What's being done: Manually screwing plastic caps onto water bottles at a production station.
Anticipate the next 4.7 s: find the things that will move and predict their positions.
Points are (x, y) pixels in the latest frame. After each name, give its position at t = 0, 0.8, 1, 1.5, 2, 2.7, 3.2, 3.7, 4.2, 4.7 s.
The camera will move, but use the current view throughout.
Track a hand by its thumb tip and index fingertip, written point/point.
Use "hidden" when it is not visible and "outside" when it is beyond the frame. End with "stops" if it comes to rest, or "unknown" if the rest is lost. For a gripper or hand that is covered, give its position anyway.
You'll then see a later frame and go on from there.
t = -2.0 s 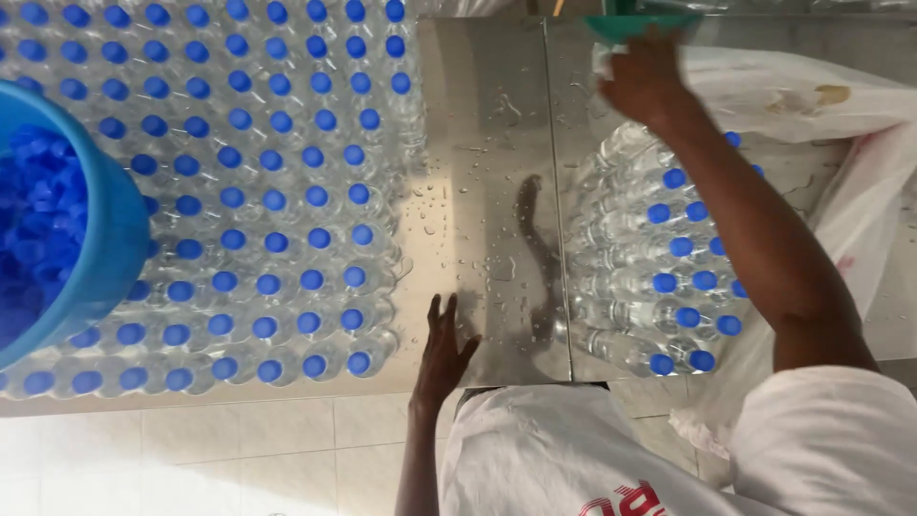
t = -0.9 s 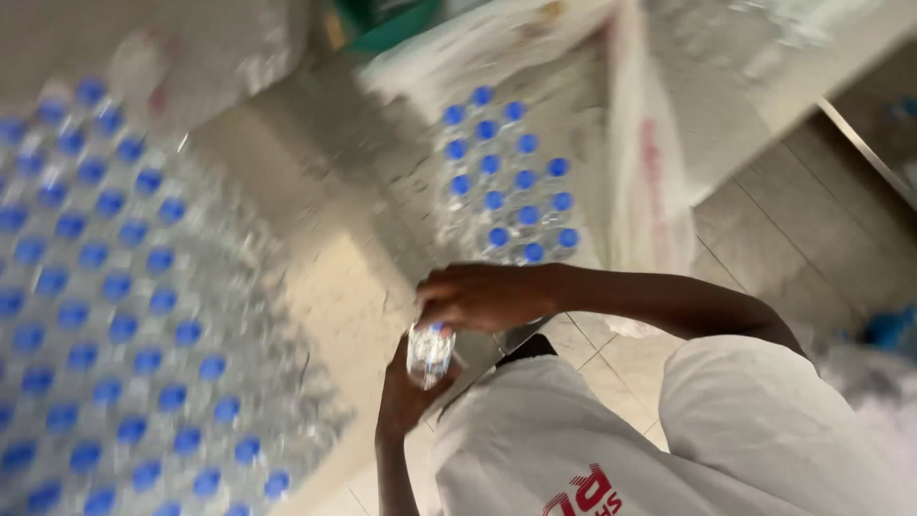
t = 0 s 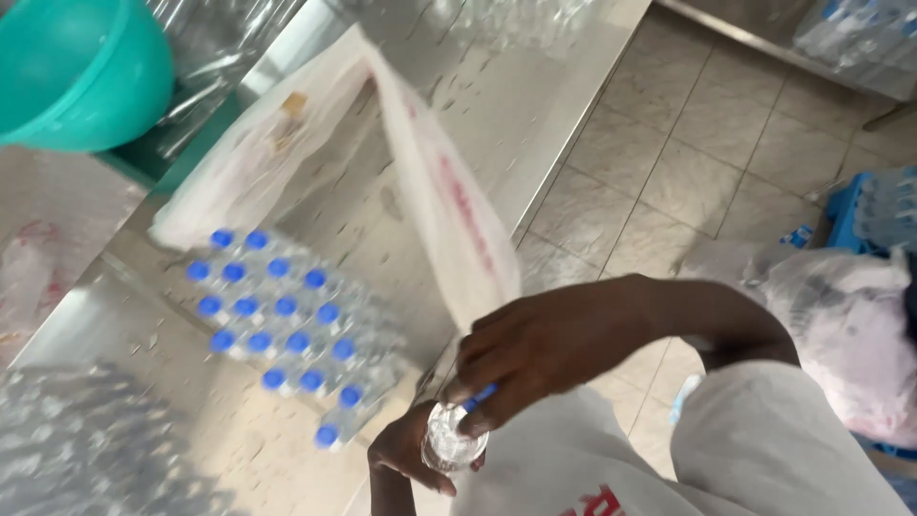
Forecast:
clear plastic water bottle: (453, 434) (573, 171) (598, 72) outside hidden hidden hidden hidden hidden hidden
blue plastic bottle cap: (480, 396) hidden hidden hidden outside outside outside (532, 39) (449, 386) (374, 484)
clear plastic water bottle: hidden hidden hidden hidden outside outside outside (513, 78) (467, 397) (412, 494)
left hand: (449, 498)/(477, 440) (603, 195)/(541, 140) (557, 191)/(502, 157) (458, 222)/(431, 197) (451, 167)/(417, 149) (478, 189)/(437, 187) (480, 178)/(441, 176) (562, 141)/(485, 135) (505, 393)/(438, 406) (453, 509)/(380, 501)
right hand: (505, 408)/(472, 431) (581, 186)/(593, 149) (589, 83)/(617, 61) outside outside outside outside (526, 29)/(516, 47) (452, 388)/(402, 397) (391, 491)/(380, 461)

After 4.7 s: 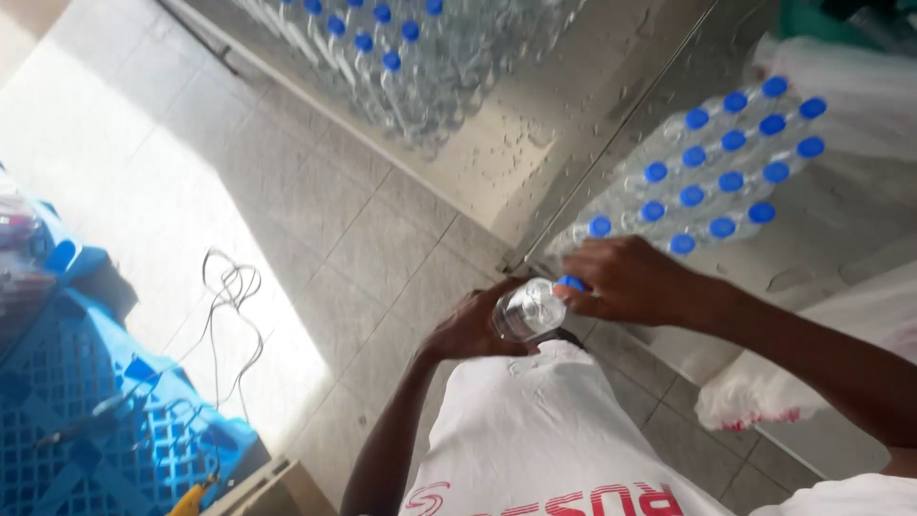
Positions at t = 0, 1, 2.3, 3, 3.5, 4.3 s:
blue plastic bottle cap: (572, 287) (565, 98) outside stops
clear plastic water bottle: (530, 310) (512, 128) outside stops
blue-capped clear water bottle: hidden hidden (672, 101) (555, 121) (482, 128) (502, 159)
left hand: (532, 357)/(535, 282) (504, 135)/(513, 76) (479, 135)/(486, 105) (501, 142)/(525, 72) (446, 139)/(494, 117) (456, 162)/(490, 127)
right hand: (560, 301)/(579, 288) (560, 85)/(572, 122) (724, 82)/(744, 108) (572, 119)/(588, 107) (514, 107)/(537, 130) (544, 136)/(554, 162)

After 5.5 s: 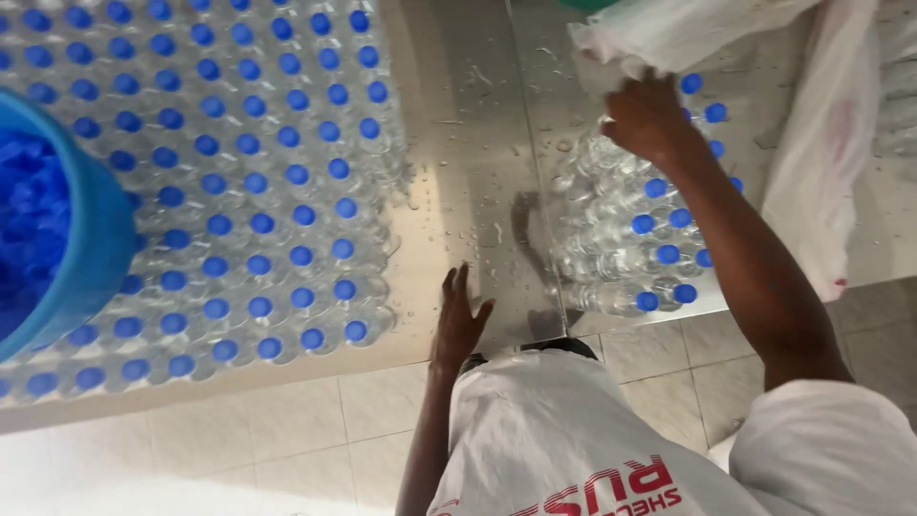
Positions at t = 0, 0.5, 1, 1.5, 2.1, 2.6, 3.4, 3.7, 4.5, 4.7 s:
blue-capped clear water bottle: hidden (562, 195) (504, 311) (525, 319) (512, 288) (439, 228) (390, 191) stops
blue-capped clear water bottle: hidden hidden hidden hidden hidden hidden (611, 208) (588, 214) (529, 300) (535, 315)
left hand: (491, 300)/(464, 264) (524, 284)/(503, 243) (507, 358)/(496, 298) (515, 381)/(523, 312) (498, 335)/(485, 279) (461, 251)/(403, 223) (501, 284)/(485, 255) (529, 273)/(515, 242) (533, 337)/(525, 272) (536, 354)/(530, 283)
right hand: (601, 126)/(616, 112) (578, 183)/(580, 160) (543, 300)/(526, 279) (567, 311)/(551, 279) (538, 249)/(561, 268) (426, 207)/(430, 194) (653, 188)/(668, 178) (594, 200)/(609, 183) (557, 274)/(587, 276) (576, 293)/(571, 256)

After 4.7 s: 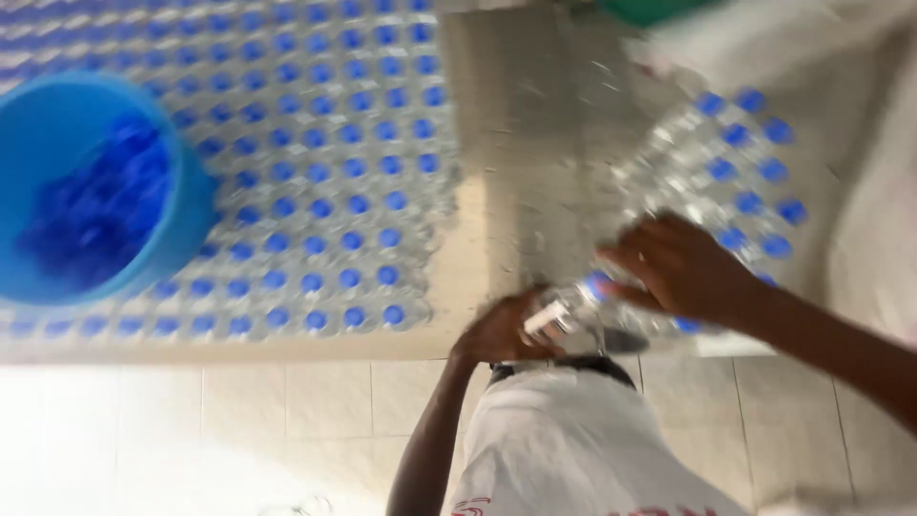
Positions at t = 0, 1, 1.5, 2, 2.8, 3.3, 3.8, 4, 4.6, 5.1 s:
blue-capped clear water bottle: (562, 311) (465, 252) (436, 222) stops
blue-capped clear water bottle: hidden hidden hidden (586, 267) (544, 307) (541, 349) (544, 303) (521, 310) (456, 274) (432, 256)
left hand: (559, 350)/(559, 279) (491, 261)/(441, 240) (453, 240)/(459, 222) (549, 286)/(538, 243) (541, 354)/(535, 287) (530, 396)/(560, 345) (527, 345)/(529, 292) (511, 329)/(525, 279) (475, 284)/(448, 274) (436, 276)/(448, 258)
right hand: (604, 290)/(603, 254) (454, 229)/(456, 214) (556, 212)/(565, 199) (620, 260)/(629, 245) (582, 276)/(575, 262) (594, 331)/(599, 304) (573, 257)/(597, 282) (564, 277)/(592, 291) (447, 257)/(449, 241) (539, 223)/(532, 206)

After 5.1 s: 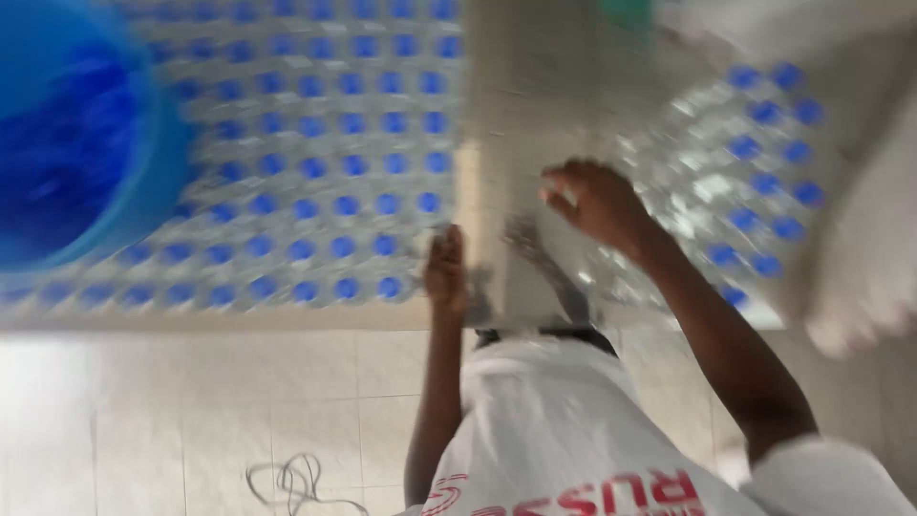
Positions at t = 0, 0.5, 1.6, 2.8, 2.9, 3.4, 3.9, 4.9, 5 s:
blue-capped clear water bottle: hidden (694, 173) (541, 307) (524, 361) (526, 367) (522, 286) (460, 272) (431, 260) (431, 260)
blue-capped clear water bottle: hidden hidden hidden hidden hidden hidden hidden (669, 238) (637, 243)
left hand: (438, 245)/(452, 227) (469, 242)/(479, 234) (541, 354)/(545, 285) (509, 398)/(547, 371) (512, 402)/(546, 382) (516, 309)/(525, 258) (483, 279)/(446, 264) (501, 276)/(509, 261) (527, 277)/(530, 257)
right hand: (556, 197)/(550, 178) (727, 158)/(743, 141) (567, 282)/(599, 273) (575, 358)/(575, 318) (580, 366)/(582, 330) (556, 246)/(571, 269) (452, 257)/(454, 239) (692, 224)/(715, 211) (663, 228)/(681, 209)

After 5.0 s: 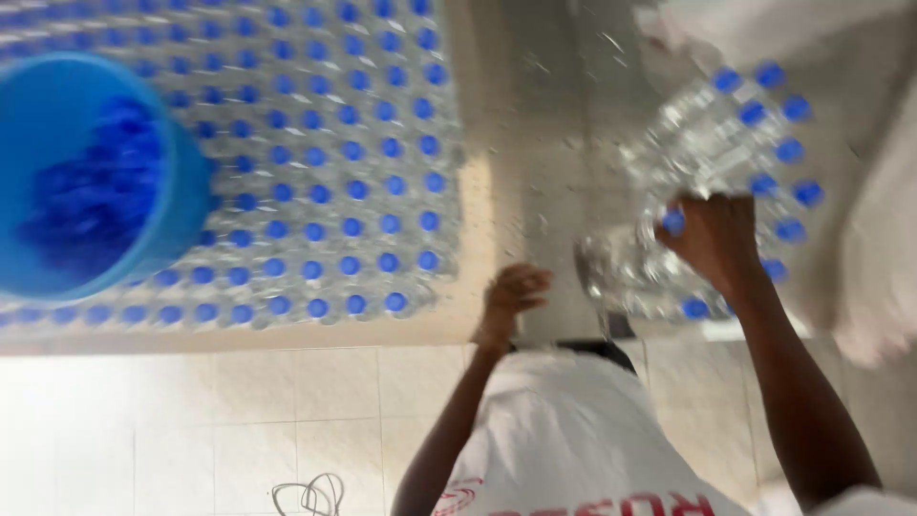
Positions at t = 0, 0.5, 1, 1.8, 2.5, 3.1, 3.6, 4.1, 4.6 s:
blue-capped clear water bottle: (635, 247) (525, 280) (515, 271) (536, 305) (532, 319) (548, 299) (508, 302) (453, 314) (442, 305)
left hand: (529, 286)/(531, 266) (547, 292)/(522, 250) (537, 276)/(520, 249) (553, 334)/(557, 278) (536, 360)/(550, 300) (544, 348)/(530, 280) (526, 323)/(490, 285) (470, 321)/(459, 319) (500, 317)/(497, 315)
right hand: (659, 230)/(676, 211) (558, 217)/(556, 189) (549, 229)/(539, 207) (578, 257)/(585, 250) (593, 291)/(578, 268) (576, 257)/(602, 276) (512, 288)/(513, 273) (442, 310)/(437, 283) (711, 263)/(729, 265)

